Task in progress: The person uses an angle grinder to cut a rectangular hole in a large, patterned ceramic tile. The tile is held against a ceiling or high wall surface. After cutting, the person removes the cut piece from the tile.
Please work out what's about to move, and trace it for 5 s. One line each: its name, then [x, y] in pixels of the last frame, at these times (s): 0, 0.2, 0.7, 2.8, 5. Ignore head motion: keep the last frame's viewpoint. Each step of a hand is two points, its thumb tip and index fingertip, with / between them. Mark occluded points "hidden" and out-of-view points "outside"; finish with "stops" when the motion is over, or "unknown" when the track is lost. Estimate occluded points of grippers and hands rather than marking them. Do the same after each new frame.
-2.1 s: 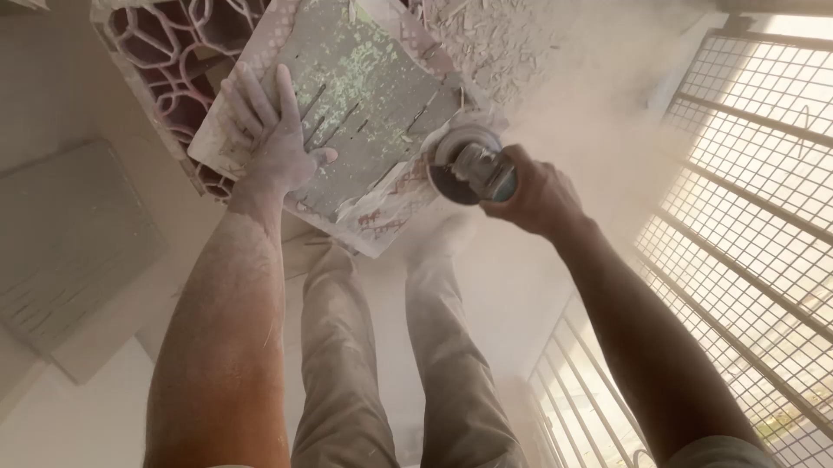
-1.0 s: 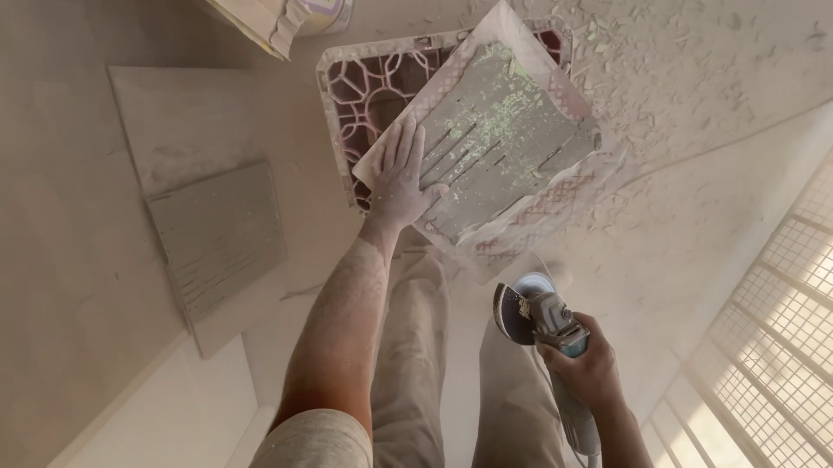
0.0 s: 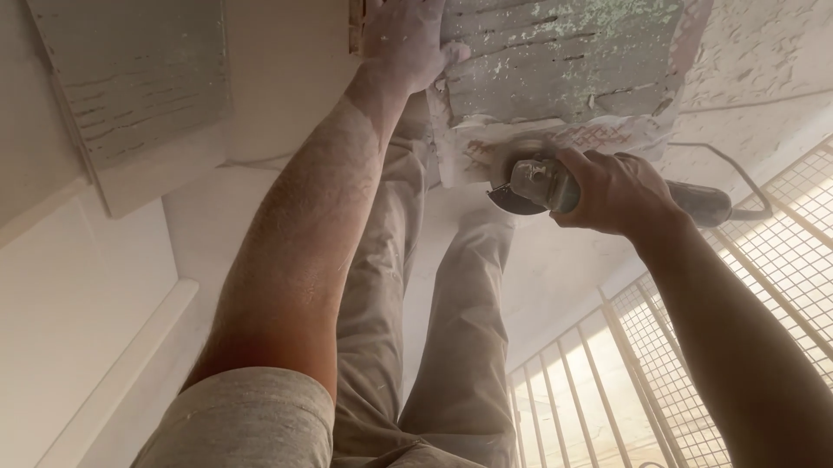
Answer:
angle grinder: [560, 186] [557, 180] [555, 179] [514, 165] [483, 154]
left hand: [473, 60]/outside [471, 56]/[444, 23] [471, 67]/outside [467, 68]/outside [432, 21]/[438, 1]
right hand: [555, 212]/[546, 148] [555, 206]/[541, 140] [548, 208]/[551, 140] [510, 192]/[515, 118] [470, 186]/[497, 137]

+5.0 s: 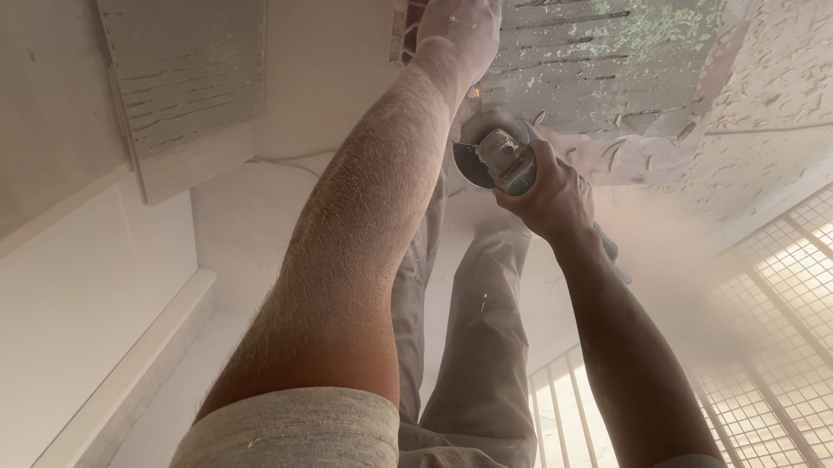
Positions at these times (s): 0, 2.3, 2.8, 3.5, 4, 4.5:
angle grinder: [513, 164] [571, 172] [596, 182] [598, 190] [610, 179] [616, 172]
left hand: [471, 34]/[478, 16] [466, 34]/outside [471, 43]/outside [572, 58]/outside [568, 63]/outside [570, 63]/outside
right hand: [498, 194]/[528, 149] [558, 201]/[582, 154] [583, 211]/[610, 165] [591, 214]/[607, 159] [600, 208]/[620, 150] [610, 199]/[627, 153]

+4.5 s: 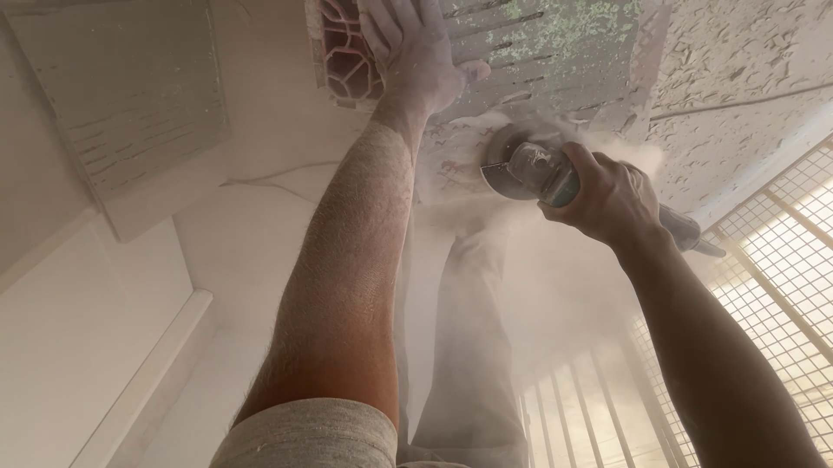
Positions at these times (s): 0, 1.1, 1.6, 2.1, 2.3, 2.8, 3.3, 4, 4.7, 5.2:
angle grinder: [553, 175] [550, 216] [631, 254] [651, 285] [570, 221] [526, 198] [522, 194] [523, 194] [511, 185] [517, 173]
ceramic tile with gray-green mortar: [523, 70] [499, 56] [488, 44] [491, 48] [490, 40] [500, 28] [496, 32] stops
left hand: [494, 70]/outside [488, 43]/outside [500, 118]/[474, 65] [498, 68]/outside [494, 9]/outside [497, 9]/outside [497, 13]/outside [498, 15]/outside stops
right hand: [551, 203]/[561, 156] [546, 243]/[566, 203] [607, 286]/[653, 253] [623, 314]/[669, 283] [557, 261]/[587, 217] [516, 221]/[534, 172] [517, 217]/[533, 168] [517, 223]/[535, 171] [507, 215]/[522, 168] [514, 200]/[530, 150]

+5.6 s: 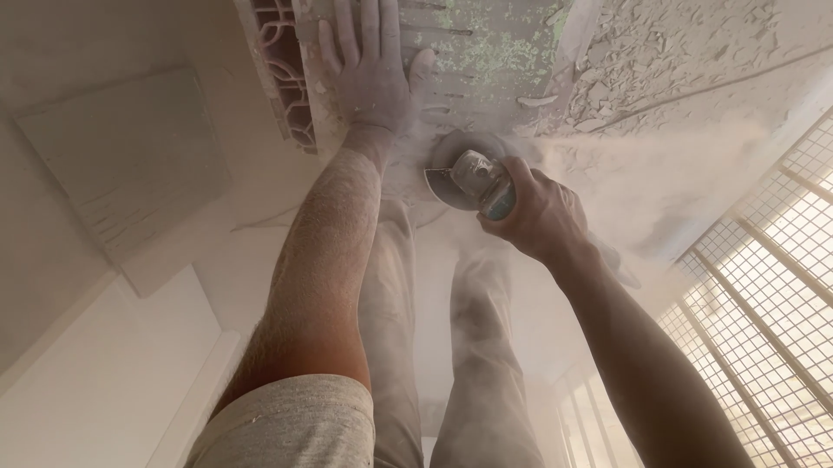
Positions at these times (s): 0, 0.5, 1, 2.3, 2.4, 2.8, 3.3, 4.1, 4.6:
angle grinder: [489, 189] [519, 218] [519, 206] [533, 186] [533, 184] [595, 153] [538, 226] [547, 194] [556, 169]
right hand: [487, 219]/[501, 173] [522, 244]/[524, 189] [519, 230]/[525, 173] [530, 210]/[538, 161] [534, 209]/[538, 157] [581, 196]/[606, 139] [540, 246]/[542, 204] [546, 221]/[550, 164] [551, 198]/[566, 147]

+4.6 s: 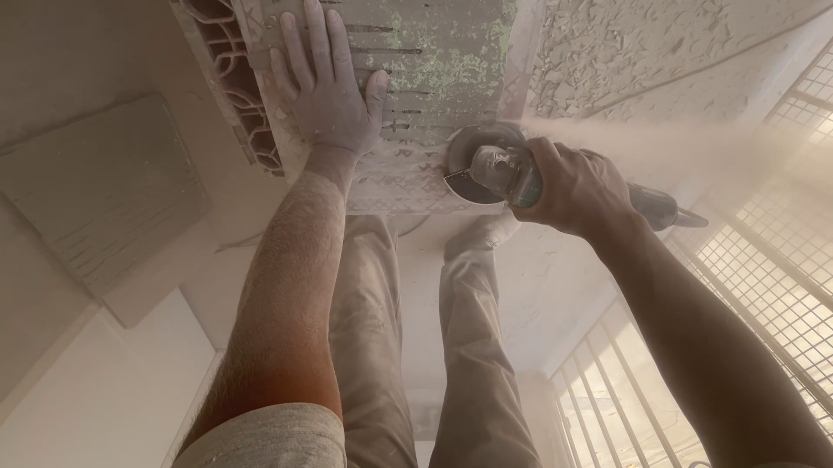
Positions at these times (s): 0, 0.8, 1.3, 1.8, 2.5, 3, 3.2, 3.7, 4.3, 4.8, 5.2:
angle grinder: [517, 175] [518, 157] [532, 146] [487, 184] [478, 180] [484, 163] [489, 157] [487, 206] [485, 205] [471, 229] [491, 216]
left hand: [383, 70]/[331, 14] [382, 70]/[330, 14] [382, 68]/[330, 14] [383, 67]/[331, 14] [385, 88]/[337, 15] [376, 106]/[334, 19] stops
right hand: [515, 204]/[525, 154] [518, 190]/[530, 136] [534, 187]/[539, 137] [496, 204]/[473, 147] [479, 204]/[469, 146] [486, 195]/[487, 138] [488, 191]/[489, 129] [489, 229]/[484, 171] [487, 230]/[484, 174] [471, 260]/[480, 211] [484, 248]/[506, 207]

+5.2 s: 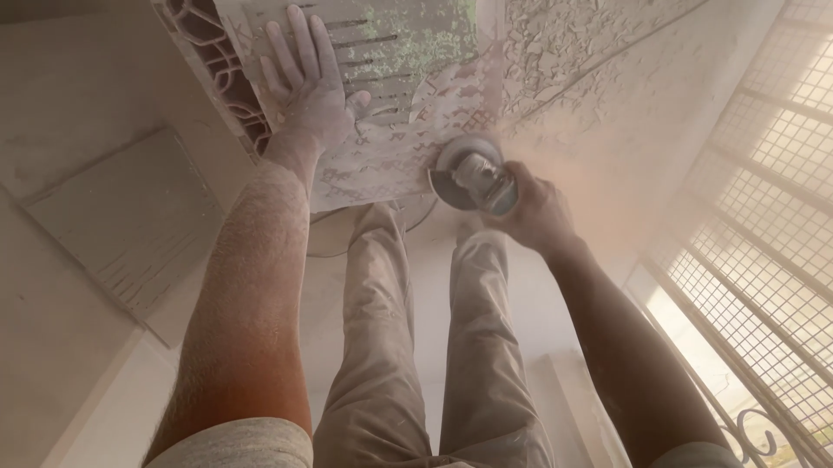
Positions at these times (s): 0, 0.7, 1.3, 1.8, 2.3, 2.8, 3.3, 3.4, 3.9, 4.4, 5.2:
angle grinder: [485, 182] [482, 180] [498, 114] [491, 98] [495, 71] [501, 97] [492, 85] [493, 92] [495, 76] [496, 69] [496, 49]
ceramic tile with gray-green mortar: [375, 78] [373, 73] [373, 61] stops
left hand: [364, 92]/[312, 16] [368, 89]/[313, 14] [377, 76]/outside [371, 82]/outside [372, 83]/outside stops
right hand: [483, 213]/[499, 172] [488, 203]/[472, 142] [498, 146]/[501, 94] [493, 130]/[475, 56] [503, 104]/[496, 46] [508, 128]/[489, 65] [503, 119]/[483, 51] [502, 123]/[484, 62] [502, 110]/[483, 38] [500, 107]/[484, 29] [506, 84]/[493, 14]

